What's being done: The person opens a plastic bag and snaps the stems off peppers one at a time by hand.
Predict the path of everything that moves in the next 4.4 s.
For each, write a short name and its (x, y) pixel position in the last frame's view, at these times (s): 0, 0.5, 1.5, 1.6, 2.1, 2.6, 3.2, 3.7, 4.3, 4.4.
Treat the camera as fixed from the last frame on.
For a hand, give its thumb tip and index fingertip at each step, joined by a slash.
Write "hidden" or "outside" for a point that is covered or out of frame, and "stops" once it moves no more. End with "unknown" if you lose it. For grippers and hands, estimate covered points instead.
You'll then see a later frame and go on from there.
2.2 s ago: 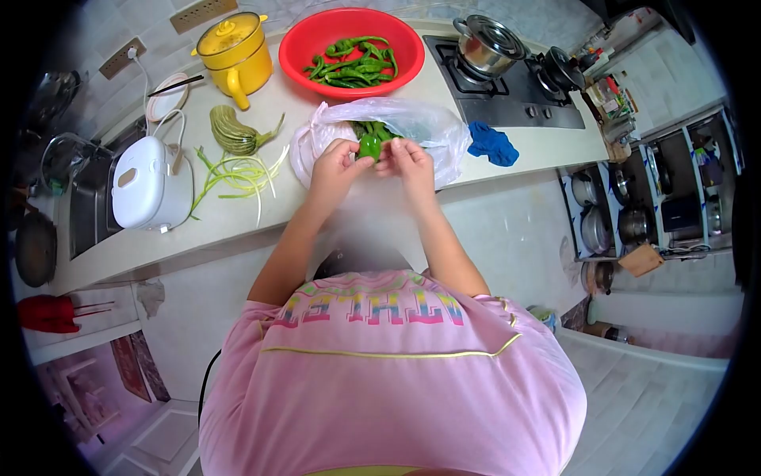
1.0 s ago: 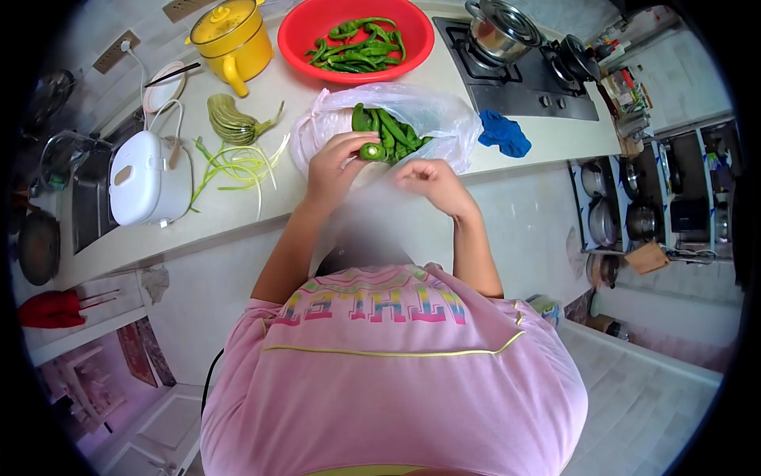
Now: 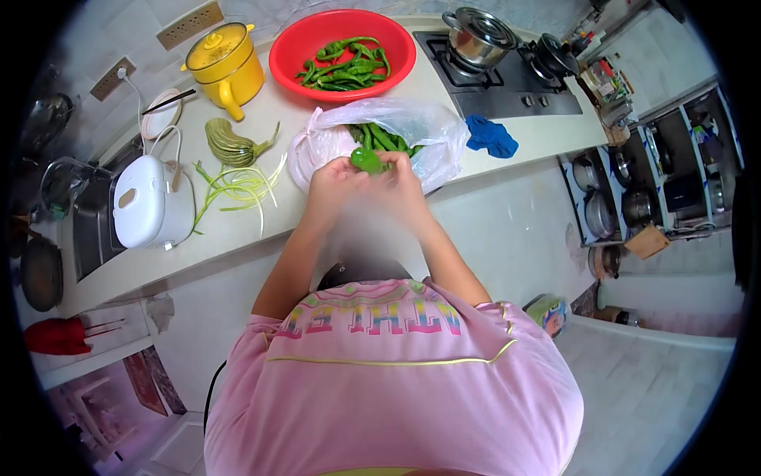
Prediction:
green pepper: (366, 161) (377, 63) hidden hidden hidden hidden hidden hidden hidden hidden
green pepper: hidden hidden (374, 156) (370, 155) (356, 149) (375, 156) (341, 174) (335, 166) hidden hidden
left hand: (366, 175)/(365, 167) (336, 164)/(336, 157) (375, 155)/(371, 141) (367, 161)/(363, 149) (353, 144)/(363, 141) (382, 172)/(379, 162) (324, 157)/(359, 155) (322, 145)/(339, 140) (360, 124)/(370, 122) (360, 151)/(366, 148)
right hand: (362, 189)/(381, 157) (378, 85)/(389, 72) (389, 158)/(388, 149) (392, 164)/(389, 156) (382, 150)/(379, 142) (390, 134)/(376, 139) (395, 201)/(396, 195) (401, 240)/(390, 234) (378, 169)/(375, 166) (375, 169)/(373, 164)

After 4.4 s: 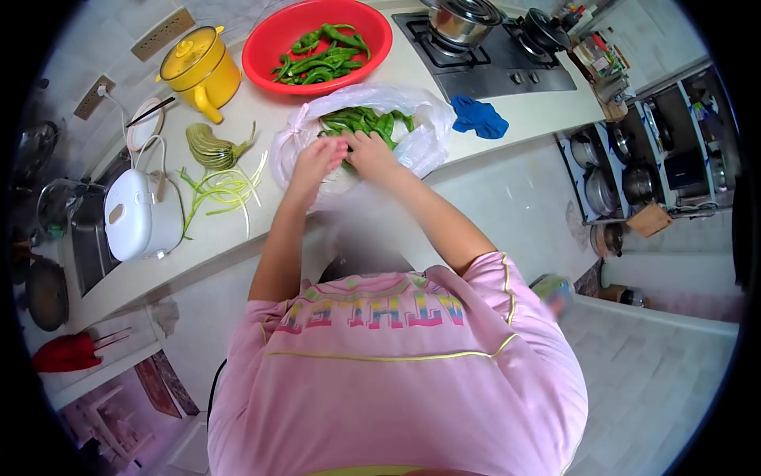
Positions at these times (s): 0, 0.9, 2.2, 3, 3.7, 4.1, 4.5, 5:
green pepper: hidden hidden (332, 129) (366, 148) (283, 170) (304, 168) (316, 158) (334, 160)
green pepper: hidden hidden (327, 150) (327, 150) (327, 150) (327, 152) (331, 137) (346, 144)
left hand: (334, 144)/(342, 140) (387, 172)/(375, 147) (295, 140)/(303, 137) (367, 162)/(362, 156) (302, 172)/(299, 169) (309, 167)/(311, 150) (334, 160)/(329, 148) (350, 164)/(346, 153)
right hand: (354, 160)/(352, 156) (384, 138)/(377, 148) (333, 139)/(344, 127) (372, 122)/(364, 136) (349, 138)/(346, 143) (341, 159)/(344, 149) (350, 108)/(349, 111) (345, 124)/(341, 139)

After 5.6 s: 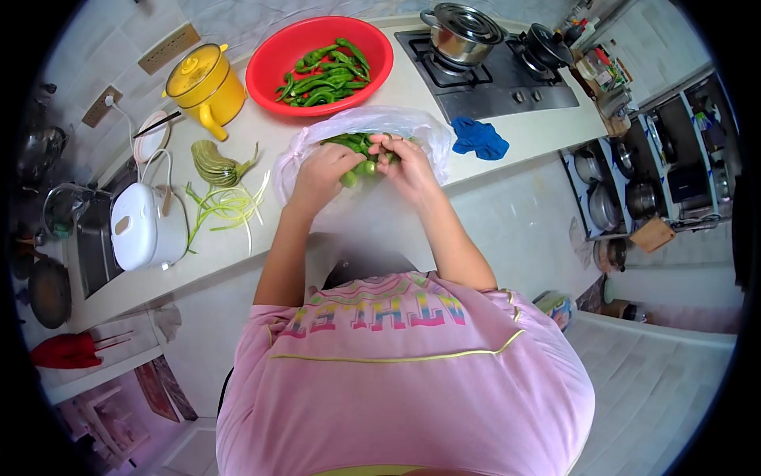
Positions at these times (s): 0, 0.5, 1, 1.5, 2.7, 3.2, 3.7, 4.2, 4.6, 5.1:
green pepper: hidden hidden (370, 166) (362, 167) (323, 190) (311, 217) (331, 218) (356, 214) (343, 226) (320, 209)
left hand: (346, 169)/(359, 157) (318, 73)/(321, 70) (360, 170)/(357, 158) (363, 176)/(365, 159) (308, 180)/(317, 163) (298, 211)/(306, 192) (318, 228)/(325, 207) (348, 220)/(351, 213) (337, 211)/(348, 201) (307, 193)/(320, 181)
right hand: (385, 139)/(378, 141) (380, 164)/(382, 163) (386, 177)/(391, 166) (372, 148)/(363, 159) (391, 249)/(387, 250) (374, 256)/(371, 257) (344, 224)/(347, 210) (366, 198)/(369, 211) (397, 197)/(391, 208) (384, 237)/(378, 242)

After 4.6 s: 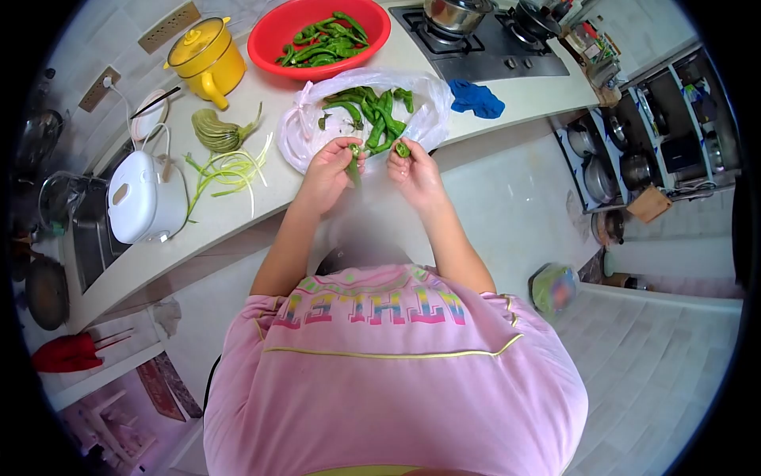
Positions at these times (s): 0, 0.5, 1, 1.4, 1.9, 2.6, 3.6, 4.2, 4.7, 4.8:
green pepper: (353, 165) (327, 156) hidden hidden hidden hidden hidden hidden hidden hidden
green pepper: (350, 109) (350, 109) (350, 109) (354, 115) (347, 123) (340, 147) (333, 120) (338, 122) (347, 132) (346, 135)
green pepper: hidden hidden hidden hidden hidden (376, 126) (362, 108) (359, 111) (367, 121) (366, 124)
left hand: (348, 149)/(358, 141) (315, 139)/(328, 130) (303, 27)/(304, 23) (349, 113)/(354, 104) (356, 121)/(359, 117) (354, 140)/(352, 136) (353, 106)/(352, 98) (367, 127)/(366, 117) (363, 142)/(360, 126) (359, 144)/(358, 129)
right hand: (405, 137)/(401, 147) (392, 188)/(385, 193) (382, 183)/(378, 179) (383, 147)/(381, 147) (362, 108)/(361, 103) (413, 108)/(406, 113) (360, 111)/(364, 114) (369, 90)/(359, 98) (376, 96)/(368, 109) (374, 103)/(369, 114)

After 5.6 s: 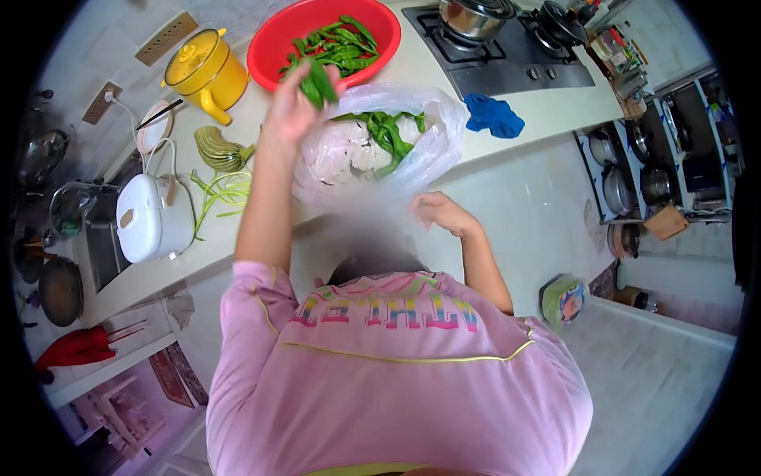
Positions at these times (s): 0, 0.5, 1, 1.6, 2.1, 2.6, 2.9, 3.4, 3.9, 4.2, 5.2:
green pepper: hidden hidden (360, 147) (358, 146) (371, 161) (317, 160) (322, 159) hidden hidden hidden hidden
left hand: (301, 62)/(320, 60) (384, 162)/(379, 154) (367, 156)/(361, 140) (367, 151)/(366, 146) (378, 168)/(373, 160) (299, 143)/(326, 167) (306, 133)/(327, 134) (305, 49)/(318, 48) (343, 149)/(352, 148) (354, 154)/(357, 144) (365, 171)/(363, 132)
right hand: (416, 213)/(407, 214) (379, 240)/(375, 231) (392, 205)/(385, 199) (374, 132)/(365, 139) (387, 136)/(377, 146) (397, 168)/(392, 171) (403, 230)/(395, 223) (392, 181)/(393, 180) (365, 168)/(376, 160) (368, 144)/(368, 139) (408, 123)/(396, 129)

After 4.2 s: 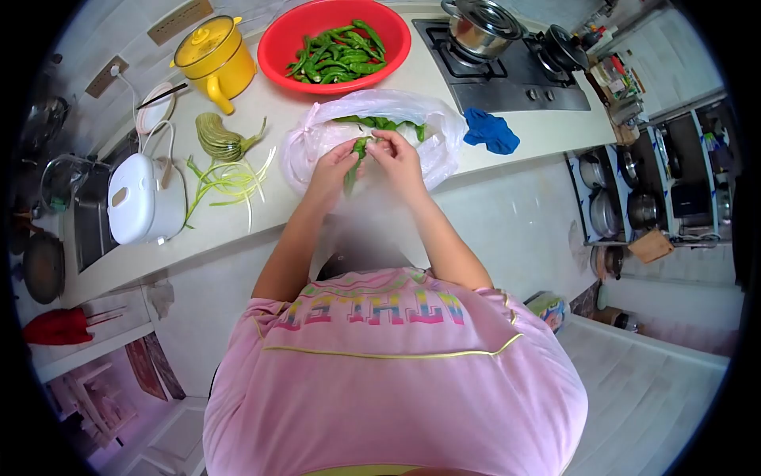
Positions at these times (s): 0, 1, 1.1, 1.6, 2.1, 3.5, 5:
green pepper: (356, 161) (366, 159) (366, 159) (374, 163) (375, 157) (374, 73) hidden
left hand: (357, 154)/(360, 145) (368, 171)/(370, 134) (368, 172)/(369, 131) (376, 173)/(382, 132) (378, 168)/(384, 131) (379, 85)/(371, 74) (366, 139)/(372, 135)
right hand: (372, 146)/(372, 142) (413, 130)/(400, 134) (415, 131)/(401, 134) (415, 140)/(406, 135) (412, 138)/(402, 136) (412, 115)/(411, 109) (382, 134)/(380, 141)

